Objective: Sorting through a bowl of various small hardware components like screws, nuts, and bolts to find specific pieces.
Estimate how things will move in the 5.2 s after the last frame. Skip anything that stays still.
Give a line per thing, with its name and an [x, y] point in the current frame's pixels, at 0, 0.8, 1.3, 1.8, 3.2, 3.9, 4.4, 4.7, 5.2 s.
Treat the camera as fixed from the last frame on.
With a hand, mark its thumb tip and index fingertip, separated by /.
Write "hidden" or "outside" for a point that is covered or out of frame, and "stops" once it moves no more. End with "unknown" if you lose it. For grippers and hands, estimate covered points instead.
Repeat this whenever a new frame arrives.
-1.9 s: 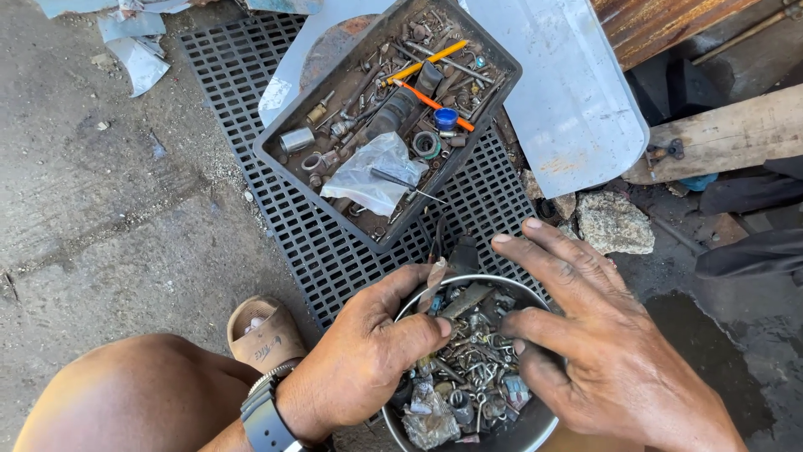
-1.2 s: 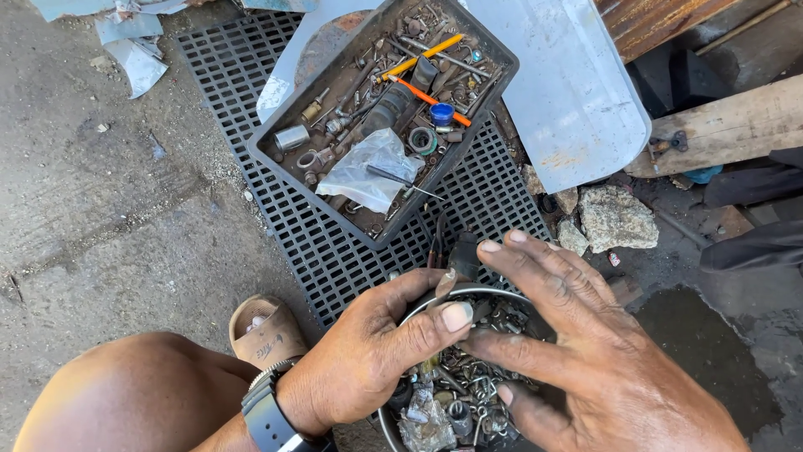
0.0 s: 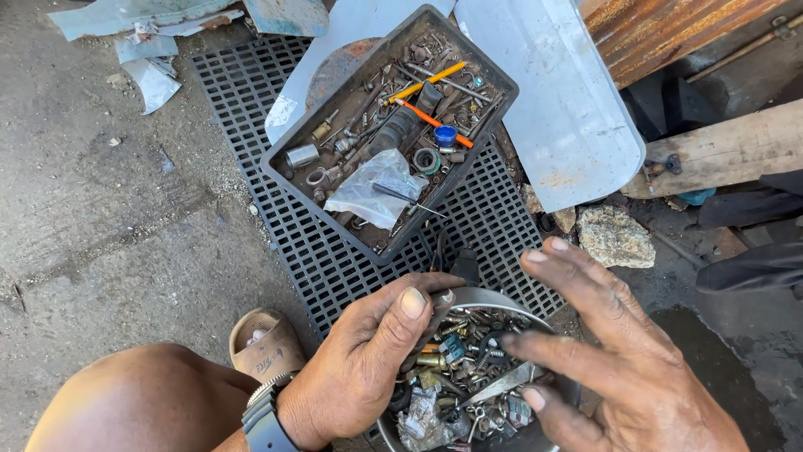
steel bowl of small hardware: [472, 379] [474, 374] [472, 373] [471, 374] [459, 350] [464, 352] [448, 350] [441, 302] [452, 315]
left hand: [419, 293]/[468, 290] [406, 275]/[465, 282] [407, 280]/[467, 289] [416, 286]/[465, 290] [404, 274]/[432, 275] [399, 276]/[425, 256] [364, 234]/[435, 252] [399, 270]/[409, 250] [436, 316]/[412, 254]
right hand: [530, 389]/[508, 350] [529, 421]/[495, 386] [533, 411]/[501, 381] [530, 370]/[510, 321] [543, 322]/[558, 293] [545, 348]/[553, 325] [530, 329]/[497, 284] [514, 327]/[501, 279] [492, 311]/[497, 257]

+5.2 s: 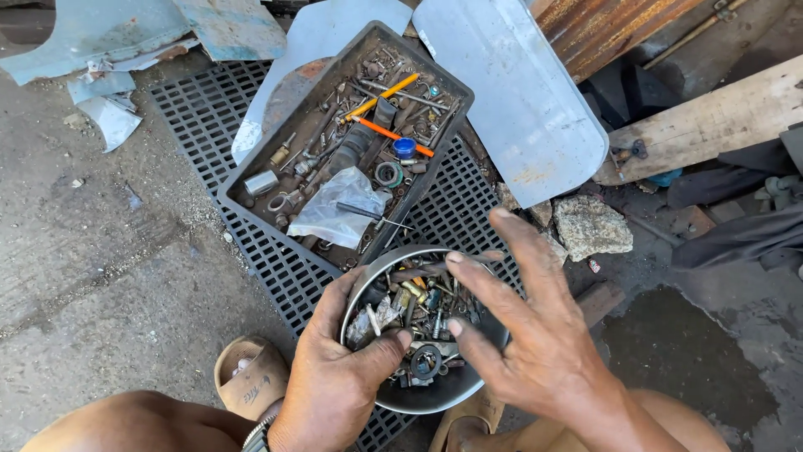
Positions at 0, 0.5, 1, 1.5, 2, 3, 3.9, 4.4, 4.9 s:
steel bowl of small hardware: [424, 329] [434, 341] [442, 349] [436, 341] [447, 352] [435, 351] [432, 346] [433, 349] [437, 355]
left hand: [407, 332]/[380, 271] [415, 359]/[390, 275] [435, 373]/[413, 280] [420, 364]/[397, 270] [427, 376]/[412, 280] [423, 366]/[406, 282] [411, 346]/[394, 283] [396, 343]/[393, 283] [409, 345]/[403, 287]
right hand: [459, 322]/[457, 269] [471, 363]/[460, 341] [473, 354]/[463, 302] [480, 373]/[460, 353] [486, 366]/[458, 333] [464, 378]/[434, 339] [490, 347]/[471, 324] [477, 362]/[457, 345] [466, 360]/[443, 315]

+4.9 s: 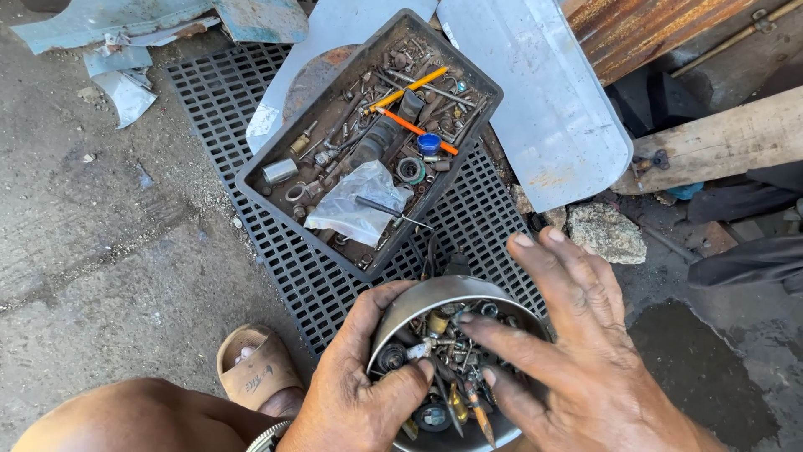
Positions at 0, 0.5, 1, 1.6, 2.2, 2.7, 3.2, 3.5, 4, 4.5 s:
steel bowl of small hardware: [459, 367] [456, 363] [457, 365] [455, 368] [445, 364] [440, 357] [445, 365] [449, 388] [464, 348] [487, 408]
left hand: [431, 355]/[425, 291] [420, 357]/[418, 288] [418, 366]/[417, 286] [417, 362]/[420, 287] [415, 355]/[412, 285] [425, 349]/[406, 286] [419, 356]/[408, 289] [418, 379]/[425, 297] [413, 347]/[413, 258] outside/[467, 357]
right hand: [488, 373]/[467, 324] [511, 391]/[495, 370] [518, 397]/[496, 378] [584, 348]/[529, 273] [540, 347]/[542, 296] [484, 330]/[474, 315] [512, 343]/[507, 313] [540, 374]/[491, 290] [530, 362]/[502, 302] outside/[516, 391]

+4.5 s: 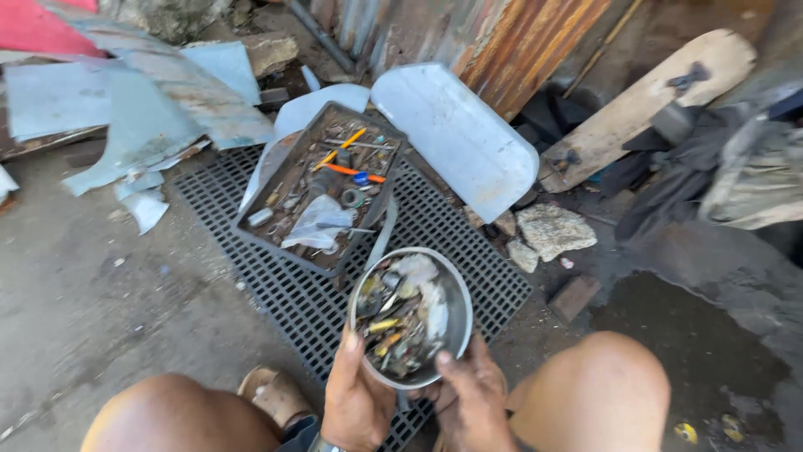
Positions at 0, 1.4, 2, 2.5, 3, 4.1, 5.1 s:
steel bowl of small hardware: [410, 318] [424, 388] [388, 280] [354, 279] [341, 272] [353, 286] [348, 281]
small silver metal fitting: hidden [409, 305] [409, 305] [409, 305] [409, 305] [441, 330] [486, 232]
left hand: [351, 331]/[389, 287] [370, 382]/[403, 352] [324, 265]/[374, 238] [296, 276]/[338, 249] [283, 273]/[330, 233] [285, 282]/[348, 247] [281, 277]/[333, 259]
right hand: [438, 355]/[446, 319] [430, 388]/[432, 368] [408, 286]/[414, 284] [373, 251]/[361, 229] [369, 276]/[364, 264] [400, 296]/[394, 283] [443, 219]/[419, 205]

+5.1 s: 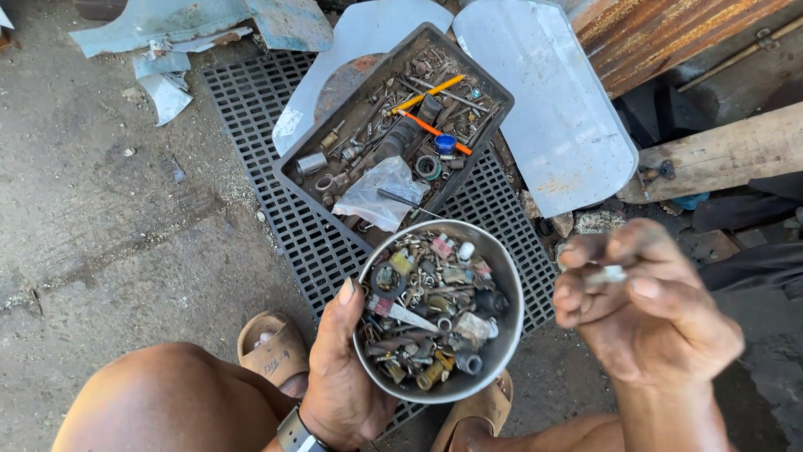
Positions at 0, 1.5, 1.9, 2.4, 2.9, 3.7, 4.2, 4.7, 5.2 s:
steel bowl of small hardware: [438, 311] [435, 326] [443, 332] stops
small silver metal fitting: [609, 274] [579, 365] hidden hidden hidden hidden hidden hidden hidden
left hand: [353, 285]/[418, 267] [328, 305]/[388, 264] [338, 313]/[385, 285] [337, 311]/[422, 272] [339, 310]/[425, 271] [346, 304]/[435, 273] [341, 304]/[434, 274] [346, 305]/[440, 277] [345, 306]/[441, 278]
right hand: [638, 295]/[606, 262] [535, 382]/[506, 290] [525, 375]/[507, 318] [518, 392]/[470, 326] [548, 401]/[509, 359] [522, 380]/[484, 285] [533, 399]/[499, 365] [537, 392]/[494, 318] [525, 412]/[468, 312]

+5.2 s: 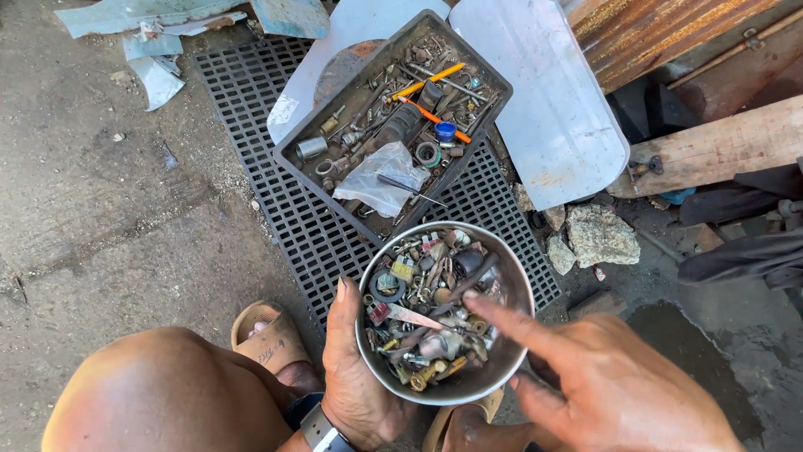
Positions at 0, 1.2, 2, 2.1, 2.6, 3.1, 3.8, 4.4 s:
steel bowl of small hardware: [444, 313] [463, 326] [472, 333] [459, 342] [469, 364] [463, 368] [455, 363] [478, 353]
small silver metal fitting: hidden [616, 342] hidden hidden hidden hidden [610, 451] hidden
left hand: [346, 283]/[440, 259] [371, 275]/[448, 267] [371, 289]/[456, 271] [371, 307]/[455, 286] [385, 302]/[455, 298] [378, 308]/[446, 303] [371, 296]/[443, 291] [372, 301]/[465, 283]
right hand: [521, 388]/[466, 293] [565, 367]/[540, 294] [497, 380]/[481, 365] [476, 386]/[469, 356] [558, 411]/[569, 381] [497, 416]/[507, 319] [561, 441]/[587, 369] [482, 404]/[492, 347]

